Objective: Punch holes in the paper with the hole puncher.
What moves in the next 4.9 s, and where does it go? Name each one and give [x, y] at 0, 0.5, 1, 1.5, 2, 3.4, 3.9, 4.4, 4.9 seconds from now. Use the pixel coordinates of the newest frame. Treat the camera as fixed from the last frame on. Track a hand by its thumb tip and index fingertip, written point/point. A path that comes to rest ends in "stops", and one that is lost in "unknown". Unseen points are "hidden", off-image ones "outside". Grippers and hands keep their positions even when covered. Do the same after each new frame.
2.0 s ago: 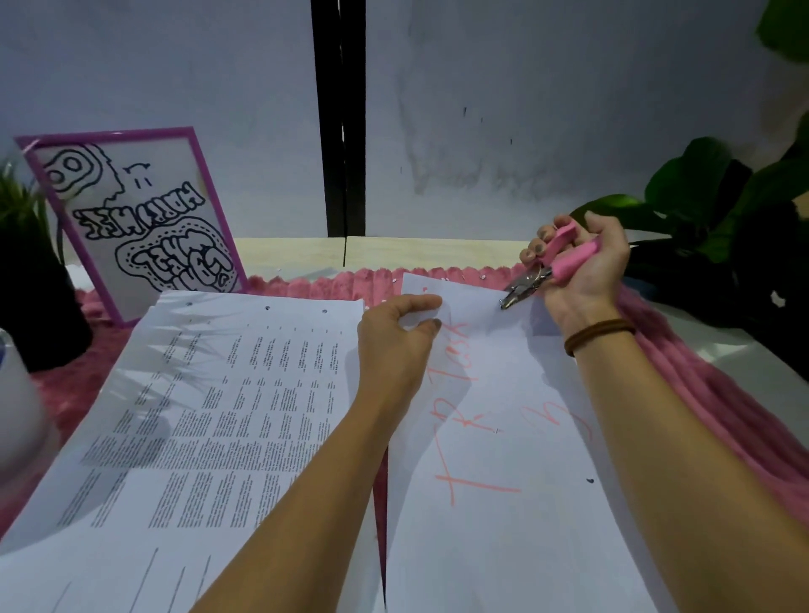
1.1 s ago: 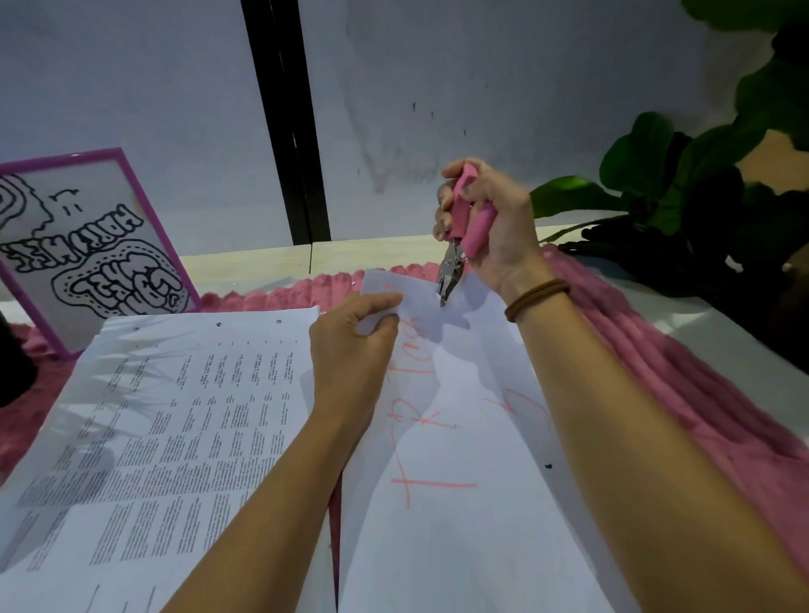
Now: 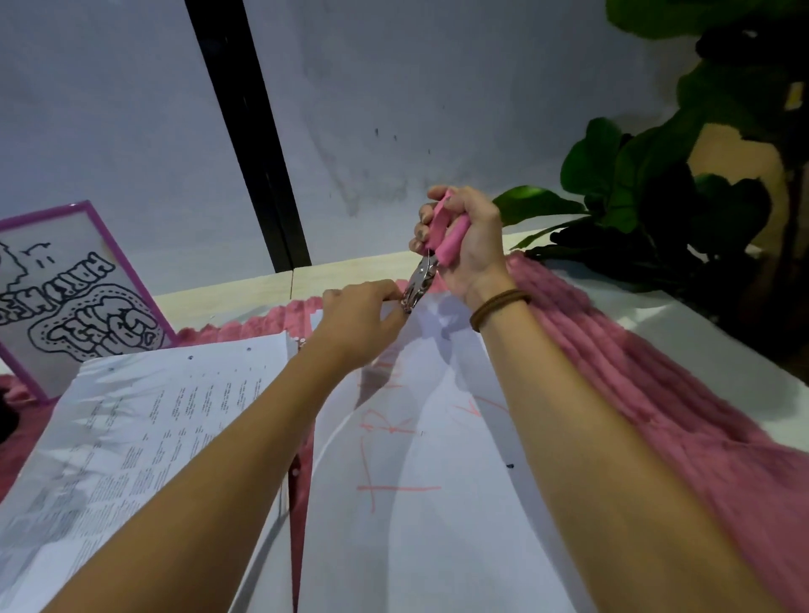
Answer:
pink-handled hole puncher: [435, 253] [446, 239] [478, 243] [455, 247] [472, 252] [489, 253] [482, 263] [480, 263] [452, 263]
left hand: [408, 299]/[404, 310] [404, 293]/[399, 302] [400, 308]/[406, 308] [399, 307]/[410, 306] [395, 303]/[406, 305] [361, 300]/[297, 267] [357, 331]/[353, 322] stops
right hand: [439, 207]/[431, 200] [456, 192]/[446, 187] [483, 194]/[469, 192] [453, 200]/[443, 196] [474, 205]/[463, 203] [498, 204]/[497, 211] [488, 214]/[489, 219] [481, 217]/[478, 221] [455, 220]/[441, 213]

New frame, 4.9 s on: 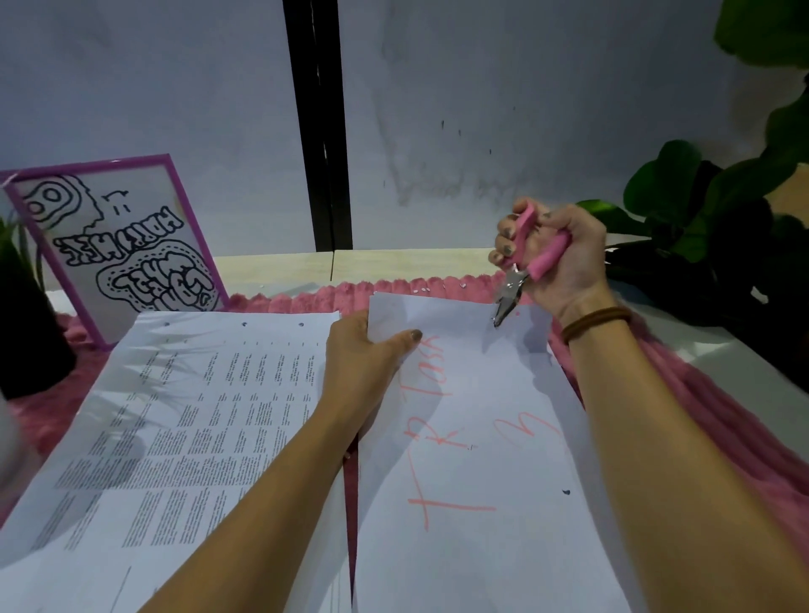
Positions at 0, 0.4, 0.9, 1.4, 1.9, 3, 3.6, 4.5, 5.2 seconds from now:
pink-handled hole puncher: [522, 268] [600, 272] [634, 349] [635, 386] [602, 309] [334, 388] [387, 358] [445, 324] [441, 320]
white paper marked "TR Task 3": [470, 445] [473, 442] [484, 331] [509, 294] [380, 232] [214, 467] [198, 459] stops
white paper marked "HR 3": hidden hidden outside outside outside outside outside [446, 445] [443, 450]
left hand: [418, 328]/[414, 315] [408, 329]/[403, 315] [394, 222]/[391, 215] [406, 250]/[391, 214] [256, 223]/[214, 172] [81, 460]/[90, 440] [352, 393]/[365, 398] [395, 354]/[393, 344] [399, 337]/[398, 311]
right hand: [536, 224]/[517, 215] [560, 214]/[555, 187] [582, 266]/[572, 275] [603, 271]/[590, 261] [546, 162]/[586, 181] [329, 388]/[352, 381] [453, 346]/[447, 326] [435, 335]/[436, 344] [429, 332]/[420, 329]

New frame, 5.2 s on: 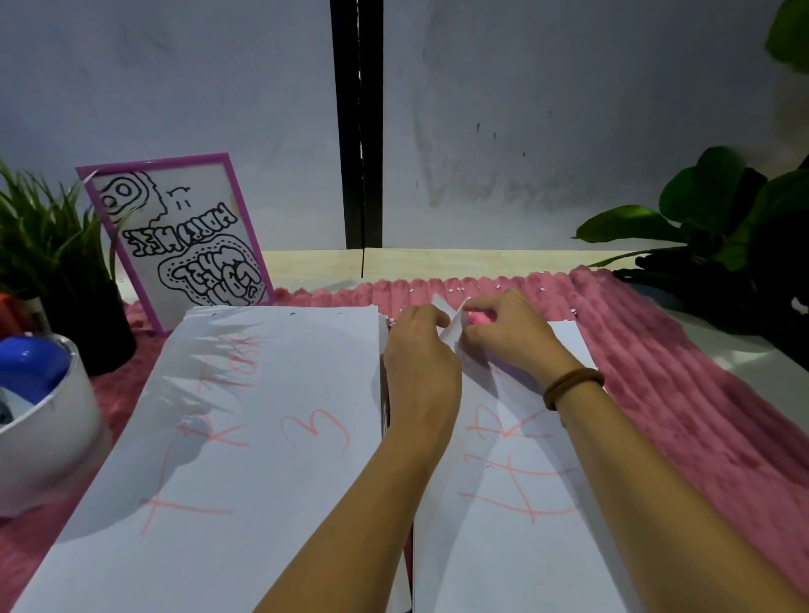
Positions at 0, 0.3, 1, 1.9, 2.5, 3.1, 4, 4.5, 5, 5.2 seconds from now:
pink-handled hole puncher: [479, 320] [485, 308] [501, 295] [498, 291] [496, 292] [500, 286] [535, 277] [508, 297] [508, 227] [496, 237]
white paper marked "HR 3": [516, 440] [515, 438] [517, 432] [506, 424] [522, 433] [530, 436] [534, 437] [521, 441] [492, 419] [493, 422]
left hand: [443, 334]/[442, 309] [446, 327]/[444, 319] [435, 306]/[439, 311] [440, 299]/[417, 274] [442, 303]/[440, 292] [450, 297]/[439, 292] [440, 296]/[419, 279] [441, 301]/[430, 294] [439, 297]/[444, 296] [441, 294]/[449, 303]
right hand: [467, 331]/[458, 328] [463, 313]/[453, 306] [474, 286]/[467, 269] [465, 281]/[462, 259] [458, 286]/[466, 277] [462, 278]/[469, 275] [501, 273]/[498, 253] [482, 303]/[449, 300] [537, 165]/[510, 150] [525, 180]/[498, 163]

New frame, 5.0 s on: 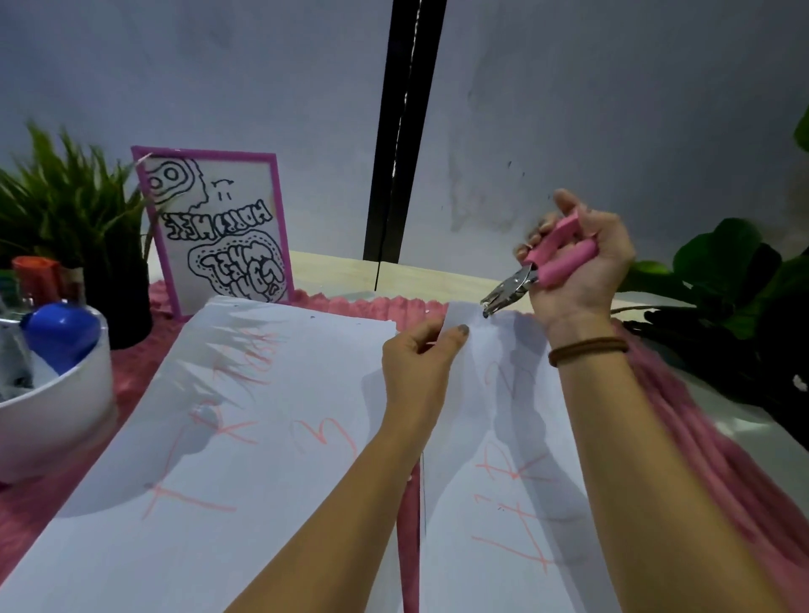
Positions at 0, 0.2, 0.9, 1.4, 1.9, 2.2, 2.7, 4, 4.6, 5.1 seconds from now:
pink-handled hole puncher: [537, 268] [524, 276] [518, 287] [516, 296] [583, 306] [583, 306] [582, 307] [580, 303] stops
white paper marked "HR 3": [512, 455] [509, 461] [509, 464] [514, 472] [515, 469] [516, 468] [511, 470] [520, 476] [519, 482] [507, 478]
left hand: [461, 325]/[467, 325] [464, 322]/[470, 331] [459, 317]/[462, 319] [459, 322]/[458, 329] [453, 318]/[451, 322] [456, 319]/[454, 323] [485, 338]/[471, 324] [474, 338]/[481, 357] [472, 340]/[464, 327] [524, 330]/[515, 330]
right hand: [575, 214]/[549, 196] [561, 226]/[536, 206] [544, 233]/[532, 238] [537, 244]/[523, 246] [612, 256]/[601, 262] [614, 258]/[606, 262] [606, 267]/[611, 274] [608, 268]/[593, 246] [593, 272]/[582, 250] [594, 269]/[586, 246]

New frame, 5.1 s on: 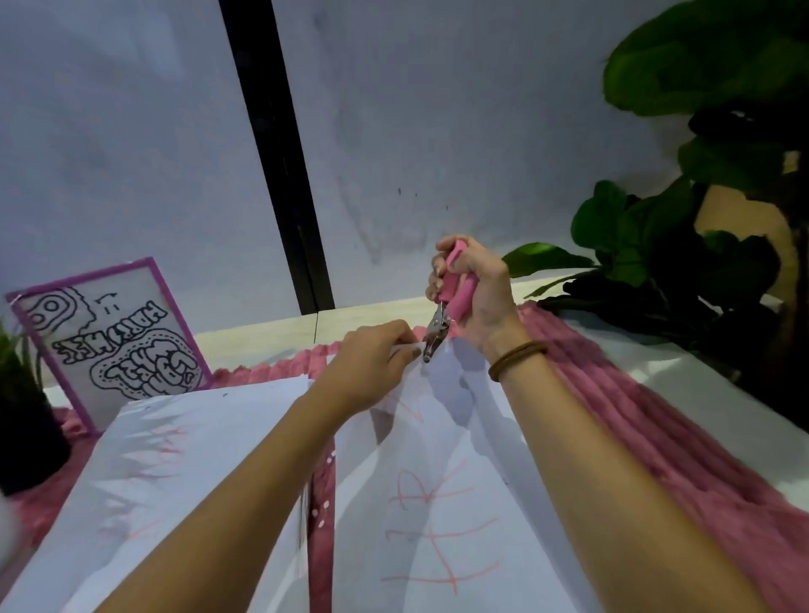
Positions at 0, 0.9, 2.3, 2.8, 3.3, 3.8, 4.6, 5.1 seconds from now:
pink-handled hole puncher: [446, 303] [487, 299] [500, 311] [486, 311] [486, 302] [521, 291] [582, 384] [570, 455]
white paper marked "HR 3": [430, 490] [436, 488] [431, 488] [431, 491] [433, 483] [437, 482] [445, 346] [432, 337]
left hand: [417, 344]/[413, 345] [418, 341]/[415, 341] [370, 382]/[365, 371] [368, 378]/[330, 349] [455, 342]/[456, 344] [461, 344]/[461, 334] [316, 327]/[339, 321] [324, 384]/[345, 383]
right hand: [448, 272]/[438, 254] [487, 257]/[484, 249] [510, 267]/[514, 272] [492, 269]/[485, 266] [487, 266]/[485, 258] [510, 245]/[491, 228] [529, 290]/[531, 318] [519, 344]/[529, 359]

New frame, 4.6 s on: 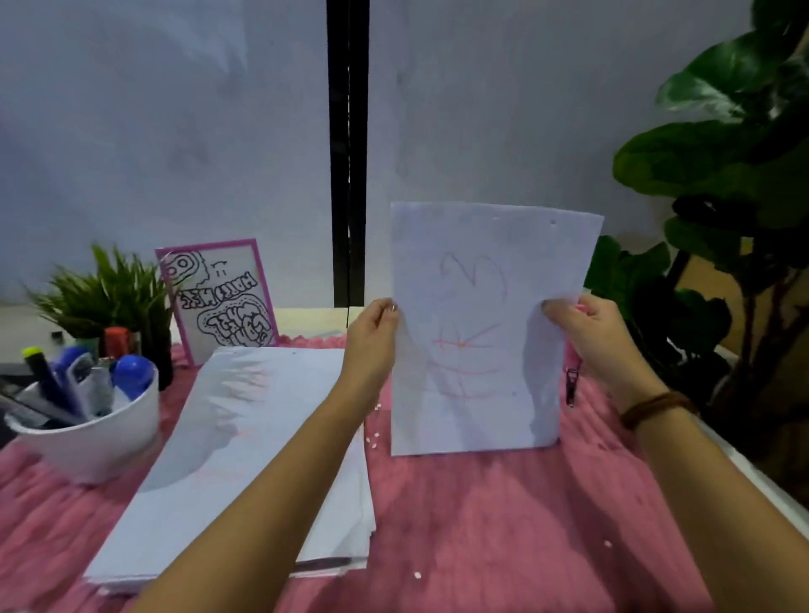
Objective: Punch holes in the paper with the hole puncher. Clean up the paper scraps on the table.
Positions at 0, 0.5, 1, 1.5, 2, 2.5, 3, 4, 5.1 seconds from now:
pink-handled hole puncher: [571, 369] [559, 410] [558, 399] [391, 423] [382, 549] [520, 473] [602, 471] [613, 479] [613, 479]
white paper marked "HR 3": [483, 331] [480, 321] [481, 302] [248, 402] [249, 475] [263, 477] stops
left hand: [392, 307]/[406, 306] [397, 345]/[409, 348] [389, 346]/[401, 351] [134, 418]/[160, 404] [129, 502]/[162, 482] [181, 482]/[175, 462] [176, 480]/[164, 461] [433, 591]/[413, 595] [439, 453]/[432, 460]
right hand: [544, 303]/[542, 323] [534, 335]/[538, 348] [535, 323]/[537, 341] [351, 365]/[348, 376] [361, 447]/[339, 482] [472, 429]/[497, 422] [546, 434]/[587, 436] [603, 540]/[605, 534] [468, 455]/[471, 470]

